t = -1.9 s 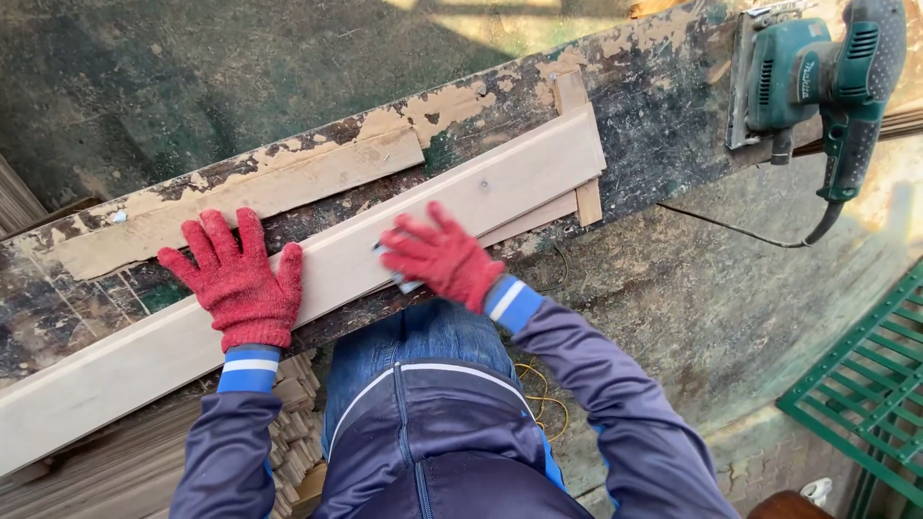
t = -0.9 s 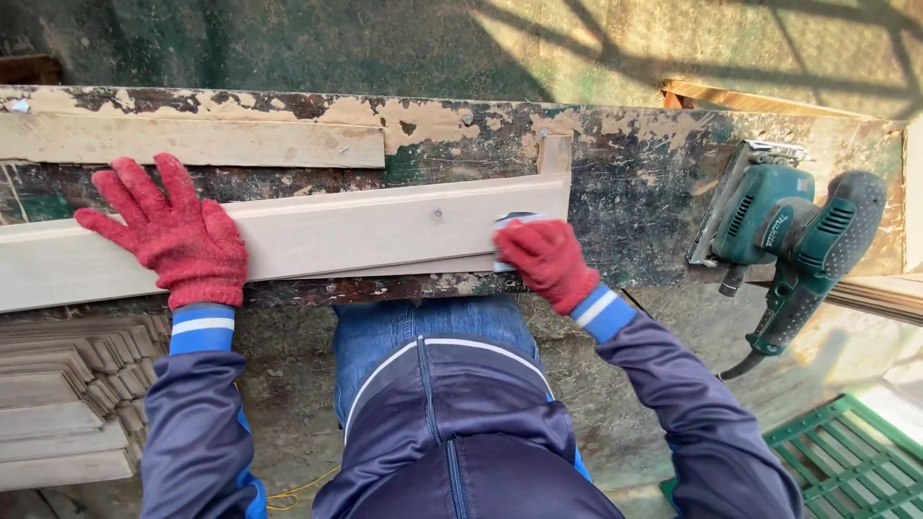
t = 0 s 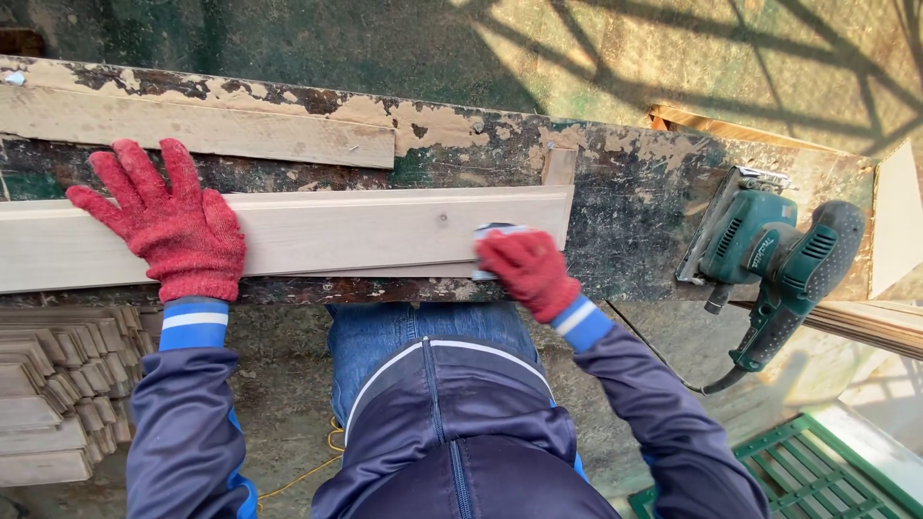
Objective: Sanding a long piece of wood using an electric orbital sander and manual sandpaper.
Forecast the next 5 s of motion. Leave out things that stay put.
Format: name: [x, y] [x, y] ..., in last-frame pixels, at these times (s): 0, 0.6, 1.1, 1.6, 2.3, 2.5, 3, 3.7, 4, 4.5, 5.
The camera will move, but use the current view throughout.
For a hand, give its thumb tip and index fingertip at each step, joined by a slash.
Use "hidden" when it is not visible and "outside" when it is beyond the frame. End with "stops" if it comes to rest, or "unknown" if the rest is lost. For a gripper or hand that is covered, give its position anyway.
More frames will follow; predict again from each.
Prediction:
small folded piece of sandpaper: [496, 245] [540, 243] [379, 251] [331, 258] [448, 253] [513, 243] [467, 245] [399, 252] [516, 242] [534, 238] [553, 239]
left hand: [215, 187]/[173, 132] [221, 189]/[175, 133] [212, 191]/[162, 136] [215, 186]/[158, 132] [219, 184]/[164, 130] [215, 186]/[165, 128] [214, 191]/[167, 134] [232, 231]/[187, 156] [224, 233]/[194, 174] stops
right hand: [478, 264]/[470, 245] [513, 260]/[510, 244] [378, 267]/[357, 259] [349, 276]/[313, 260] [448, 270]/[415, 253] [485, 270]/[473, 254] [448, 290]/[451, 246] [360, 265]/[395, 248] [471, 243]/[508, 234] [494, 237]/[528, 232] [513, 240]/[545, 234]

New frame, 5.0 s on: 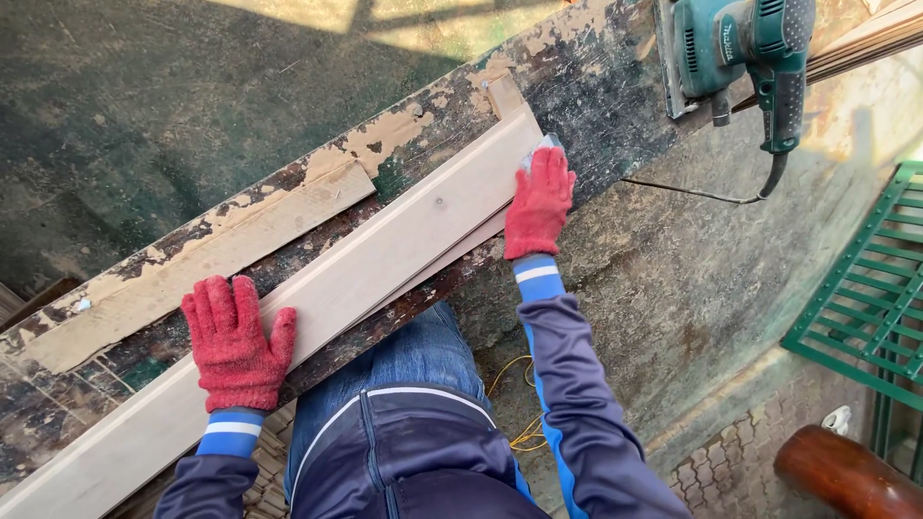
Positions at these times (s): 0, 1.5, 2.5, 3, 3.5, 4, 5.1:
small folded piece of sandpaper: [544, 153] [396, 209] [301, 281] [289, 268] [260, 298] [257, 301] [422, 182]
left hand: [293, 309]/[248, 279] [260, 333]/[174, 327] [244, 336]/[181, 331] [243, 336]/[182, 332] [246, 331]/[185, 327] [235, 335]/[181, 324] [244, 331]/[191, 319]
right hand: [512, 177]/[534, 154] [395, 246]/[385, 220] [304, 309]/[314, 287] [289, 290]/[293, 280] [265, 316]/[270, 307] [262, 319]/[266, 311] [430, 194]/[427, 189]

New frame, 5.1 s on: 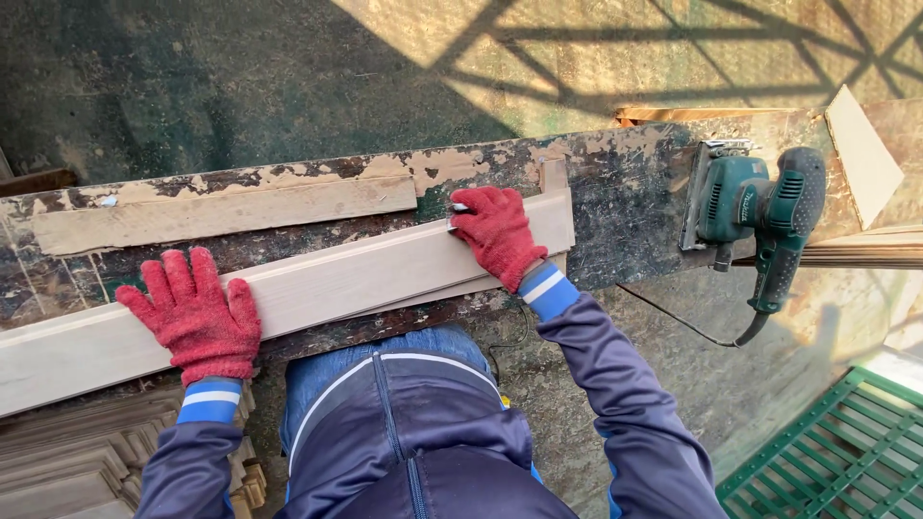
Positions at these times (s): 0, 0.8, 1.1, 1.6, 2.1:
small folded piece of sandpaper: [460, 215] [629, 194] [569, 247] [531, 253] [568, 241]
left hand: [243, 284]/[199, 253] [243, 284]/[200, 253] [247, 289]/[214, 251] [279, 308]/[257, 255] [291, 360]/[270, 276]
right hand: [463, 228]/[462, 223] [623, 209]/[634, 183] [565, 262]/[576, 254] [498, 256]/[516, 263] [551, 249]/[562, 257]

